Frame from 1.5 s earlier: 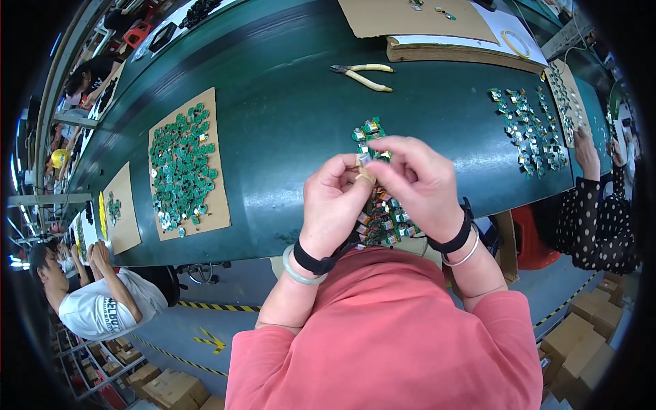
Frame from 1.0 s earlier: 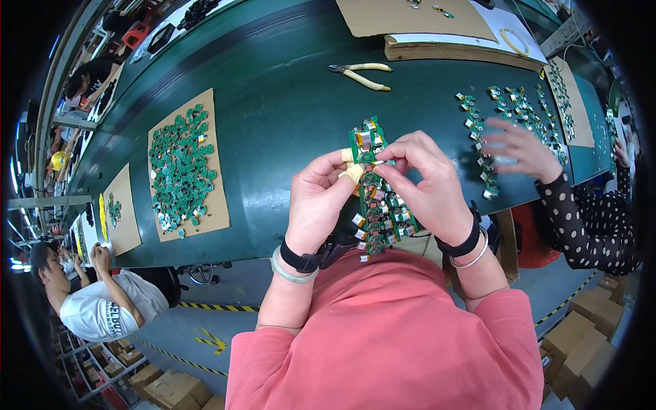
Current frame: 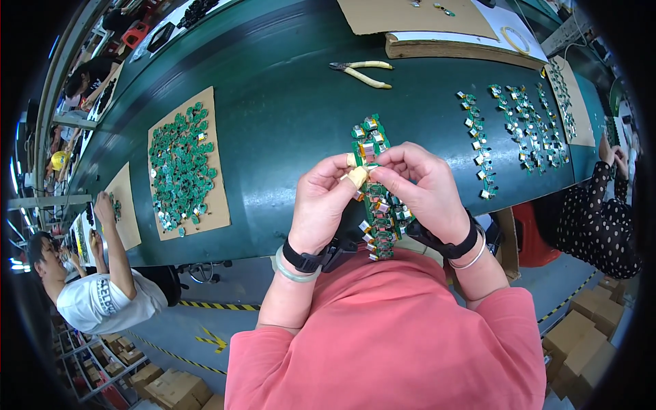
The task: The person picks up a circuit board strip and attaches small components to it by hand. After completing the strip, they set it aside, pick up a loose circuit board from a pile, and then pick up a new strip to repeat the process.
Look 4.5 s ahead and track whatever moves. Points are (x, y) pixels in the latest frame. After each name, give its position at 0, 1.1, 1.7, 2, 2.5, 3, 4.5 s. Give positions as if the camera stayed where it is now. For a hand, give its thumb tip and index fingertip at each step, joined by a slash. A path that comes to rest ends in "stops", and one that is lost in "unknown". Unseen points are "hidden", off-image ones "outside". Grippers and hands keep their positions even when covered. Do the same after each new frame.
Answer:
green circuit board strip with small silver batteries: (376, 191) (388, 190) (377, 182) (381, 182) (378, 176) (377, 175) (385, 177)
left hand: (359, 172)/(362, 157) (367, 173)/(375, 157) (366, 170)/(369, 156) (371, 175)/(376, 159) (373, 178)/(374, 161) (367, 176)/(369, 157) (378, 187)/(383, 171)
right hand: (379, 173)/(380, 165) (391, 153)/(390, 151) (393, 172)/(388, 158) (398, 163)/(393, 158) (390, 167)/(393, 158) (394, 171)/(396, 157) (391, 171)/(390, 164)

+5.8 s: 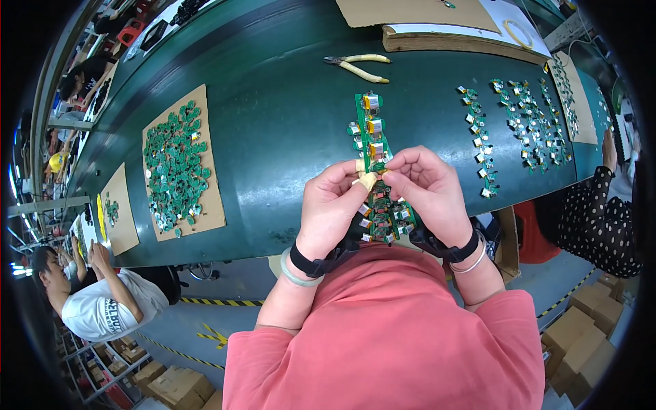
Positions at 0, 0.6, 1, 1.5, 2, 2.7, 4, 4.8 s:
green circuit board strip with small silver batteries: (377, 169) (378, 170) (377, 171) (382, 171) (383, 163) (388, 163) (381, 160) (392, 152)
left hand: (367, 178)/(371, 162) (368, 180)/(370, 161) (367, 181)/(371, 164) (368, 178)/(373, 160) (372, 182)/(378, 165) (375, 186)/(381, 168) (371, 184)/(376, 165) (382, 191)/(391, 173)
right hand: (389, 176)/(389, 165) (392, 181)/(394, 171) (387, 180)/(389, 170) (390, 178)/(390, 172) (400, 168)/(400, 156) (400, 167)/(396, 163) (394, 180)/(396, 169) (399, 169)/(397, 160)

